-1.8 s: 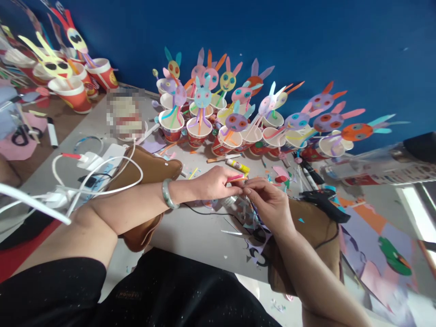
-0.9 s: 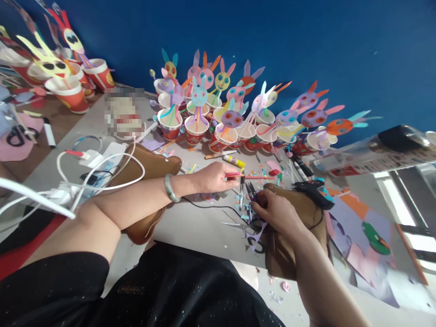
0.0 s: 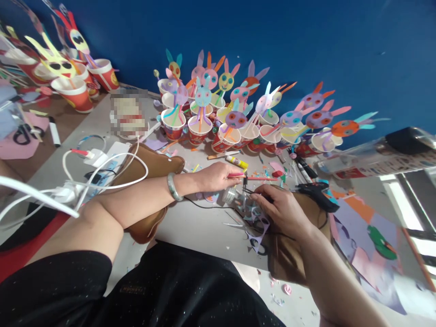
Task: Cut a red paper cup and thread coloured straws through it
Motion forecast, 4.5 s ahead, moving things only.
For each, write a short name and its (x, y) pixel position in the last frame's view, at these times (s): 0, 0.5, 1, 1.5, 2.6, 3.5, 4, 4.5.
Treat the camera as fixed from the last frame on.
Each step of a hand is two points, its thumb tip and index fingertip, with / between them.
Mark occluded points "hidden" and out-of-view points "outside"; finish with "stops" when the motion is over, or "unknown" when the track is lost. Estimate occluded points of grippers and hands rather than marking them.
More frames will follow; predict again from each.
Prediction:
bunch of coloured straws: (235, 176) (235, 176) (235, 175) (235, 175) (234, 178) (234, 167) (235, 171) (236, 175)
left hand: (243, 182)/(228, 182) (243, 181)/(228, 182) (243, 180)/(228, 181) (241, 182)/(228, 183) (230, 188)/(232, 183) (237, 177)/(238, 170) (245, 187)/(242, 175) (243, 193)/(252, 181)
right hand: (250, 193)/(256, 198) (245, 189)/(251, 197) (243, 188)/(250, 197) (238, 187)/(250, 198) (255, 190)/(258, 190) (235, 186)/(236, 176) (253, 177)/(254, 174) (255, 178)/(255, 180)

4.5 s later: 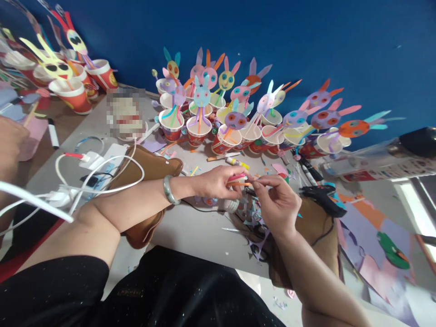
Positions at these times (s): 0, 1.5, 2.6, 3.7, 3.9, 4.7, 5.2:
bunch of coloured straws: (236, 179) (230, 164) (229, 161) (224, 165) (223, 166) (223, 177) (223, 177)
roll of clear tape: (232, 205) (240, 193) (250, 211) (253, 206) (251, 209) (261, 200) (257, 202)
left hand: (243, 198)/(252, 185) (241, 176)/(240, 170) (244, 175)/(242, 170) (238, 169)/(241, 170) (241, 169)/(240, 172) (241, 163)/(240, 169) (239, 159)/(242, 170)
right hand: (255, 182)/(255, 184) (269, 183)/(272, 187) (245, 179)/(245, 184) (249, 184)/(251, 194) (246, 188)/(249, 197) (268, 185)/(268, 190) (259, 186)/(259, 190)

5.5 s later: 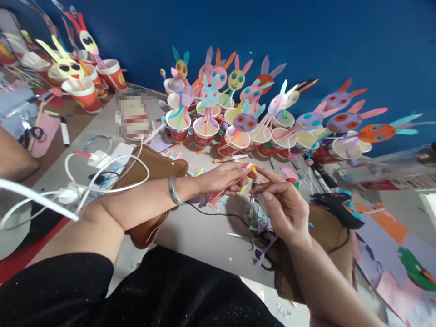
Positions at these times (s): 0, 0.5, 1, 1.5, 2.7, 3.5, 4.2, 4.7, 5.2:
bunch of coloured straws: (230, 183) (232, 185) (232, 187) (231, 185) (231, 191) (234, 192) stops
roll of clear tape: (261, 211) (261, 209) (259, 210) (258, 209) (265, 201) (265, 197) (265, 200) hidden hidden
left hand: (255, 167)/(254, 177) (262, 171)/(252, 185) (260, 175)/(254, 186) (258, 170)/(253, 183) (261, 175)/(251, 189) (264, 185)/(250, 192) (264, 183)/(252, 192) (262, 187)/(246, 194) (254, 191)/(245, 195)
right hand: (263, 194)/(264, 197) (265, 192)/(263, 196) (259, 193)/(260, 197) (255, 194)/(255, 199) (268, 185)/(266, 190) (264, 184)/(264, 189) (260, 189)/(259, 193) (253, 185)/(257, 193) (250, 183)/(257, 196)

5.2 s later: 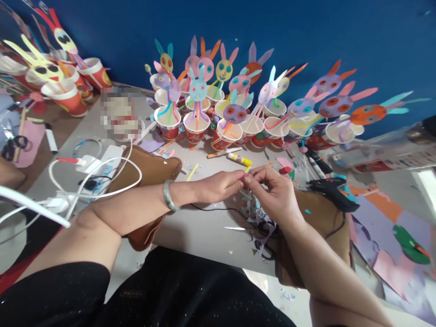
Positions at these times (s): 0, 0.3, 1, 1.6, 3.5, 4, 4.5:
bunch of coloured straws: (230, 186) (231, 185) (233, 184) (239, 182) (235, 180) stops
left hand: (249, 183)/(241, 188) (249, 183)/(242, 189) (249, 183)/(242, 190) (254, 183)/(246, 190) (257, 175)/(254, 191) (255, 169)/(247, 189) (261, 171)/(248, 192)
right hand: (244, 176)/(252, 188) (242, 176)/(252, 187) (242, 177)/(252, 184) (244, 181)/(255, 173) unknown

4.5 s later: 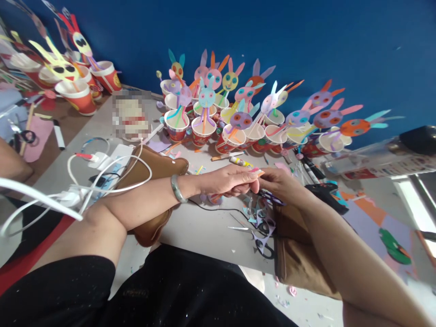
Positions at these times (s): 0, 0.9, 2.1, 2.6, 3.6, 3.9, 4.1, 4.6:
bunch of coloured straws: (243, 179) (241, 186) (234, 180) (233, 180) (231, 178) (230, 179) (229, 179) (228, 182)
roll of clear tape: hidden (235, 150) (278, 170) (273, 171) (263, 175) (261, 176) (258, 178) (257, 176)
left hand: (267, 172)/(254, 192) (265, 180)/(257, 200) (256, 163)/(256, 180) (254, 162)/(252, 175) (258, 160)/(247, 167) (253, 160)/(246, 169) stops
right hand: (249, 183)/(253, 186) (231, 160)/(237, 161) (272, 177)/(277, 179) (269, 180)/(271, 176) (254, 178)/(249, 159) (252, 179)/(247, 162) (250, 180)/(245, 164) (248, 179)/(244, 164)

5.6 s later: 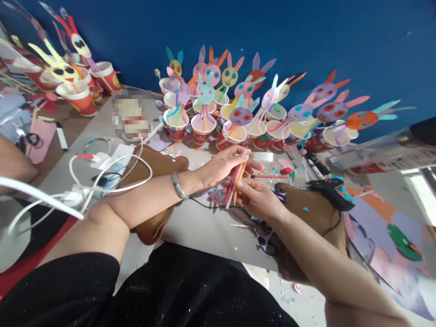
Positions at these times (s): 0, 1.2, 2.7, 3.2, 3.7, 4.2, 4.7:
bunch of coloured straws: (235, 183) (233, 186) (233, 187) (230, 184) (229, 188) (226, 191) (226, 193)
roll of clear tape: (262, 161) (253, 170) (262, 179) (265, 178) (263, 190) (262, 201) (259, 207)
small dark-handled scissors: hidden (271, 193) (280, 182) (284, 183) (299, 184) (283, 184) (274, 188)
left hand: (253, 152)/(246, 158) (250, 164)/(242, 165) (261, 168)/(249, 171) (256, 167)/(252, 169) (265, 176)/(251, 176) (264, 185)/(252, 183) (264, 190)/(250, 186)
right hand: (234, 180)/(229, 194) (277, 195)/(277, 193) (263, 182)/(269, 187) (263, 184)/(267, 187) (292, 185)/(292, 196) (282, 178)/(292, 192) (268, 185)/(285, 194)

